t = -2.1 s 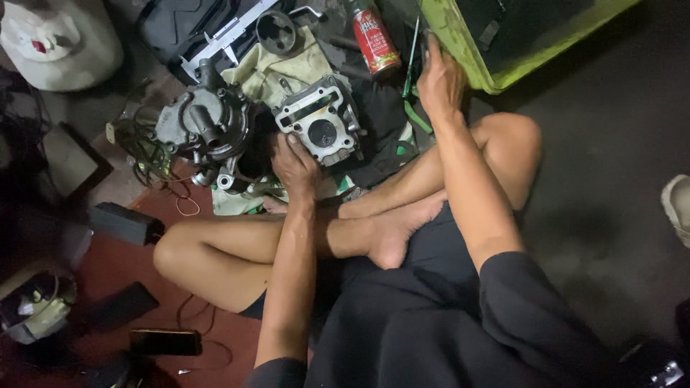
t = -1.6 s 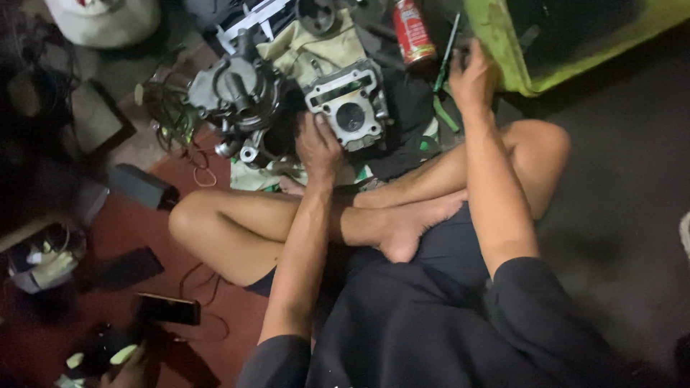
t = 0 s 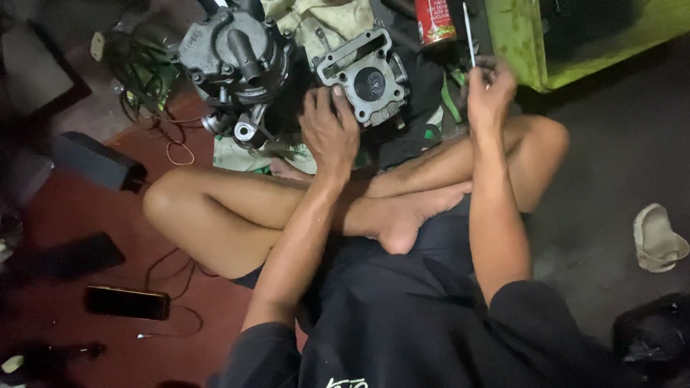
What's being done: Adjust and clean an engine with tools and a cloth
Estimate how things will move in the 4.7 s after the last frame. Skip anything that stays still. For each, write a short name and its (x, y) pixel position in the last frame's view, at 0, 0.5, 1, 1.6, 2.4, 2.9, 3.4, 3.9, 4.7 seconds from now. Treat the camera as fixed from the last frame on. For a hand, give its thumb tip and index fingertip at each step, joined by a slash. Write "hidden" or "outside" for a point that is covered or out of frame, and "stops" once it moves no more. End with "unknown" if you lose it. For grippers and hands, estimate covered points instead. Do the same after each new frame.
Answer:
silver engine cylinder block: (363, 75) (363, 75) (359, 87) (358, 85) (358, 88) (361, 90) (360, 87) (356, 80) (356, 80)
black-handled screwdriver: (472, 52) (402, 109) (402, 88) (399, 74) (380, 73) (373, 70) (387, 87) (430, 103) (435, 84)
gray cylinder head with hose fittings: (237, 63) (237, 63) (237, 63) (237, 63) (237, 63) (237, 63) (237, 63) (237, 63) (224, 45)
left hand: (335, 93)/(337, 98) (327, 91)/(333, 102) (329, 92)/(332, 103) (327, 92)/(330, 104) (328, 92)/(331, 101) (330, 91)/(333, 103) (330, 91)/(333, 101) (334, 100)/(331, 98) (262, 62)/(133, 24)
right hand: (478, 72)/(474, 61) (410, 125)/(397, 110) (428, 86)/(399, 85) (434, 75)/(398, 75) (418, 67)/(387, 62) (409, 61)/(375, 55) (408, 94)/(386, 90) (432, 113)/(429, 99) (437, 98)/(437, 82)

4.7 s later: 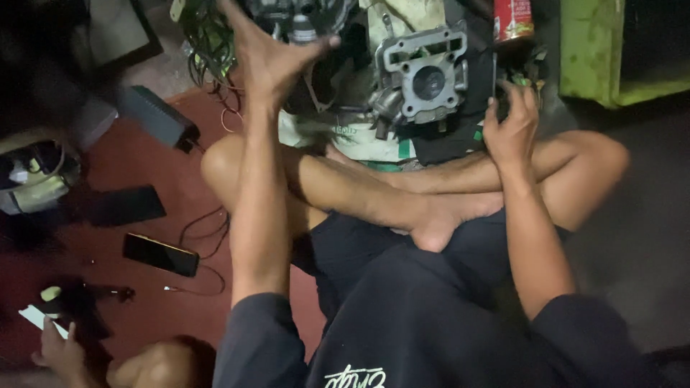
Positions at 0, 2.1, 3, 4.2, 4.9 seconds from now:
silver engine cylinder block: (424, 73) (424, 73) (443, 67) (434, 47) (425, 54)
black-handled screwdriver: (496, 86) hidden (494, 84) (439, 95) (436, 96)
gray cylinder head with hose fittings: (300, 22) (219, 15) (218, 22) stops
left hand: (332, 42)/outside (246, 27)/(155, 6) (434, 118)/(399, 53) (400, 27)/(402, 35) (395, 36)/(398, 45)

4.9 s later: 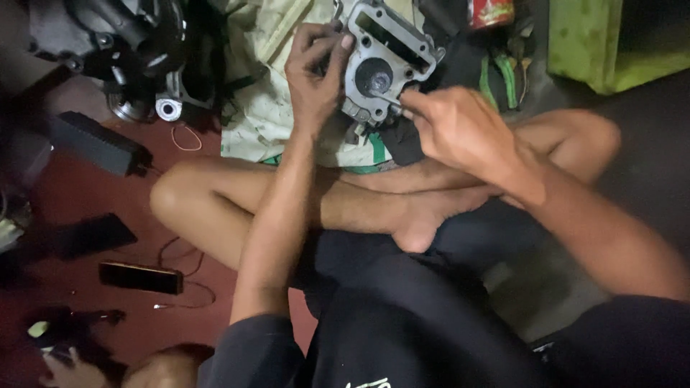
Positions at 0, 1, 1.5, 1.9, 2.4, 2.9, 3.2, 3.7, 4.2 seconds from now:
silver engine cylinder block: (383, 63) (388, 71) (386, 65) (348, 81) (362, 79) (335, 70) (341, 61) stops
black-handled screwdriver: (401, 106) (385, 121) (383, 108) (498, 98) hidden hidden hidden hidden hidden
dark gray cloth: (447, 70) (447, 70) (447, 70) (447, 70) (447, 70) (420, 75) (417, 77) (408, 94) (408, 94)
red spray can: (492, 12) (492, 12) (492, 12) (492, 12) (492, 12) (492, 12) (492, 12) outside hidden
left hand: (345, 42)/(351, 48) (349, 52)/(360, 58) (347, 61)/(353, 62) (317, 95)/(315, 91) (327, 78)/(322, 98) (326, 72)/(315, 85) (326, 74)/(319, 86) (325, 77)/(320, 93) (323, 78)/(314, 99)
right hand: (423, 114)/(419, 119) (392, 131)/(390, 129) (389, 131)/(381, 121) (498, 98)/(511, 90) (486, 99)/(493, 98) (367, 93)/(365, 91) (369, 104)/(356, 96) outside unknown

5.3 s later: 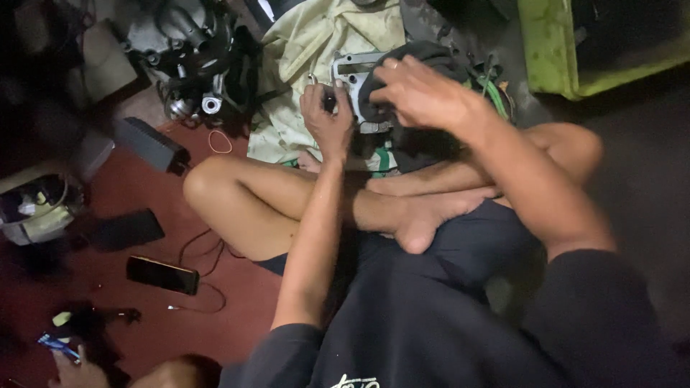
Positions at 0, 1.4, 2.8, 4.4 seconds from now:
silver engine cylinder block: (356, 86) (368, 89) (373, 74) (376, 74)
black-handled screwdriver: hidden (484, 93) (399, 81) (394, 86)
dark gray cloth: (423, 97) (438, 107) stops
left hand: (336, 82)/(332, 95) (331, 75)/(329, 91) (363, 46)/(347, 29) (359, 45)/(342, 31)
right hand: (403, 106)/(374, 96) (479, 101)/(483, 107) (418, 83)/(400, 81) (406, 124)/(393, 90)

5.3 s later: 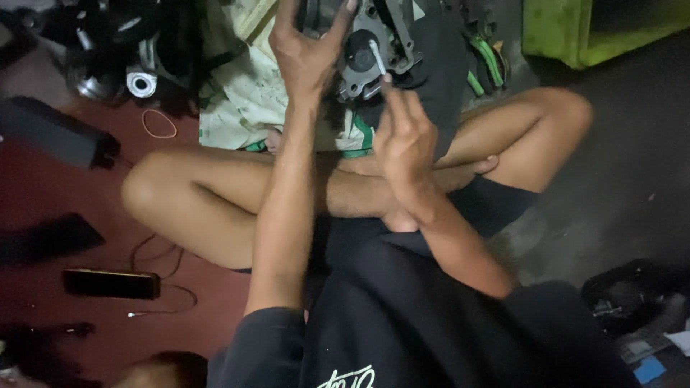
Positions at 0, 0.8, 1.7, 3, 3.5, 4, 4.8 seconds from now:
silver engine cylinder block: (369, 45) (368, 46) (366, 48) (368, 54) (358, 59) (361, 62) (367, 56)
black-handled screwdriver: (384, 73) (385, 70) (370, 71) (368, 79) hidden hidden (384, 83)
left hand: (347, 3)/outside (343, 8)/outside (331, 17)/outside (327, 34)/(301, 18) (324, 32)/(300, 15) (328, 37)/(305, 21) (318, 32)/(308, 18)
right hand: (391, 106)/(382, 80) (406, 95)/(386, 73) (376, 104)/(366, 84) (377, 117)/(370, 78) unknown

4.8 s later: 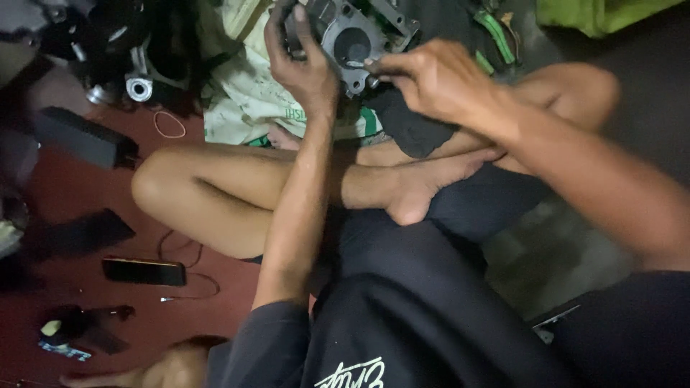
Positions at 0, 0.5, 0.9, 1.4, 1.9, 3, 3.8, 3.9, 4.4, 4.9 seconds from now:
silver engine cylinder block: (351, 39) (353, 41) (353, 39) (353, 36) (353, 36) (365, 50) (359, 46) (359, 53) (358, 53) (355, 49)
black-handled screwdriver: (373, 67) (368, 67) (369, 68) (360, 70) (351, 65) (381, 80) (371, 63) (376, 72) (375, 69) (375, 52)
left hand: (296, 19)/(288, 6) (280, 29)/(292, 17) (280, 30)/(288, 8) (278, 31)/(289, 8) (280, 30)/(289, 11) (322, 38)/(320, 15) (308, 41)/(313, 23) (308, 43)/(313, 29) (307, 44)/(311, 27) (307, 43)/(307, 18)
right hand: (400, 72)/(370, 65) (391, 76)/(368, 67) (393, 73)/(369, 64) (376, 92)/(360, 76) (361, 90)/(351, 68) (392, 104)/(380, 75) (393, 105)/(373, 68) (397, 102)/(378, 67) (399, 102)/(381, 77) (400, 95)/(382, 62)

